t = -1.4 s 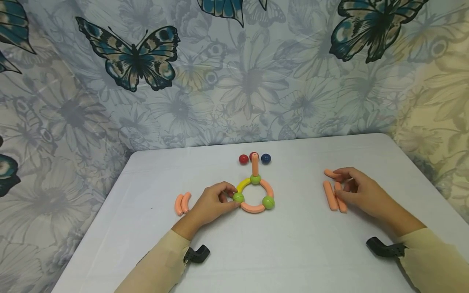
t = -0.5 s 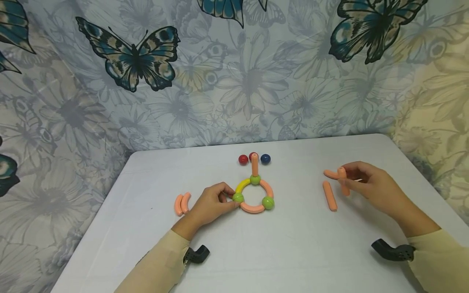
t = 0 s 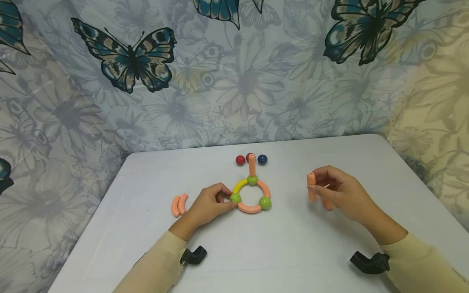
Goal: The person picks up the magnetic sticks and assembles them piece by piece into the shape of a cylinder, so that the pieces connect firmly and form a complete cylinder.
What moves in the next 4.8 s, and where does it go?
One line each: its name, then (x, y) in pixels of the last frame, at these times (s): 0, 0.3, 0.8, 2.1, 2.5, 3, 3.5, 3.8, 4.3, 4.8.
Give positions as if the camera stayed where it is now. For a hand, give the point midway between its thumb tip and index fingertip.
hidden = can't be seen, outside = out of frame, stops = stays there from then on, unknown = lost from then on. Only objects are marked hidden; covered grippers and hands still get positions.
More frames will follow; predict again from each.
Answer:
straight peach magnetic stick: (311, 187) (299, 187) (260, 187) (234, 186) stops
straight peach magnetic stick: (327, 200) (327, 200) (327, 200) (327, 200) (327, 200) (327, 200) (327, 200) (327, 200) (324, 195) (320, 192)
right hand: (318, 183) (304, 185) (265, 184) (238, 184) (242, 181) (279, 176) (329, 174) (339, 177) (330, 184) (327, 187)

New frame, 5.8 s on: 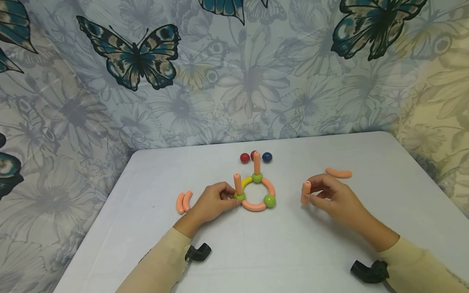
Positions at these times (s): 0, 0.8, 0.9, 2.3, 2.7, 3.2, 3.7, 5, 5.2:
straight peach magnetic stick: (306, 193) (271, 187) stops
blue magnetic ball: (267, 157) (267, 157) (267, 157) (267, 157) (267, 157) (264, 158) (264, 160) (259, 147) (250, 157)
right hand: (313, 193) (277, 186) (276, 185) (282, 171) (284, 154) (271, 154) (267, 161) (264, 147) (254, 158)

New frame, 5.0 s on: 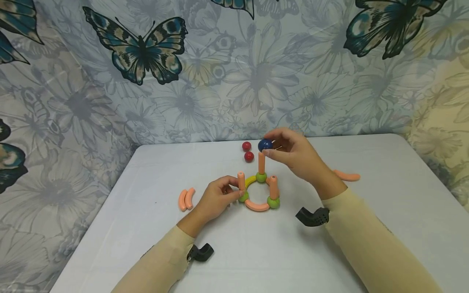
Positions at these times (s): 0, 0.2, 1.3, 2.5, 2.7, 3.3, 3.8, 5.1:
blue magnetic ball: (265, 146) (255, 156) (242, 168) stops
red magnetic ball: (249, 156) (249, 156) (249, 156) (249, 156) (249, 156) (249, 156) (249, 156) (267, 145)
right hand: (271, 146) (260, 158) (248, 169) (283, 134) (281, 139) (261, 152) (255, 155) (271, 145)

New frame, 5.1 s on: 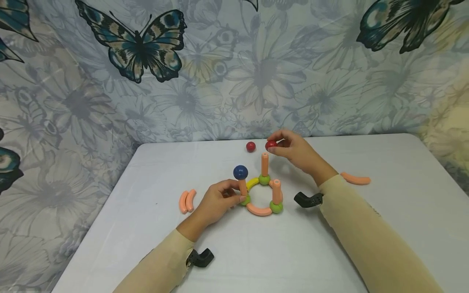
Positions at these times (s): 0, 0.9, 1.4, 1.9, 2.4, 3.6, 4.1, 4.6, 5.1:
red magnetic ball: (251, 146) (251, 146) (251, 146) (251, 146) (251, 146) (251, 146) (250, 150) (258, 150) (277, 144)
right hand: (275, 146) (271, 148) (274, 144) (270, 147) (272, 144) (255, 134) (253, 149) (263, 151) (280, 143)

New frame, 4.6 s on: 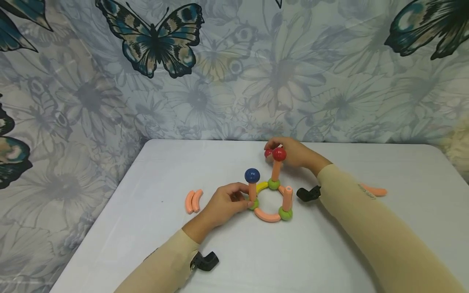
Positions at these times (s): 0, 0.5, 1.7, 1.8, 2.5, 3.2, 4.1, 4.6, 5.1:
red magnetic ball: (269, 153) (291, 148) (298, 180) (296, 182) stops
left hand: (260, 200) (260, 200) (262, 202) (262, 202) (262, 201) (262, 201) (207, 156) (190, 161) (197, 195)
right hand: (274, 154) (294, 148) (306, 182) (304, 184) (301, 189) (298, 198) (295, 217) stops

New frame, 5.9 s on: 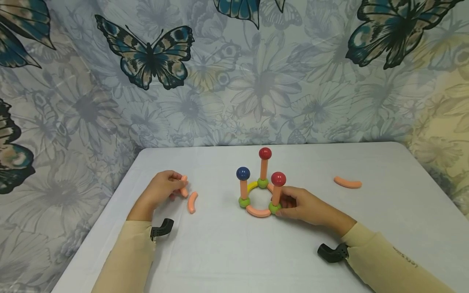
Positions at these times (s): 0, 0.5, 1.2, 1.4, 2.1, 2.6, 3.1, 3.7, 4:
curved peach magnetic stick: (183, 186) (207, 175) (239, 151) (245, 153) (247, 157) stops
left hand: (191, 181) (215, 168) (247, 148) (252, 150) (255, 153) (252, 154) (225, 162) (201, 196) (200, 194)
right hand: (282, 210) (291, 199) (279, 170) (274, 168) (271, 166) (272, 166) (288, 196) (285, 208) (285, 207)

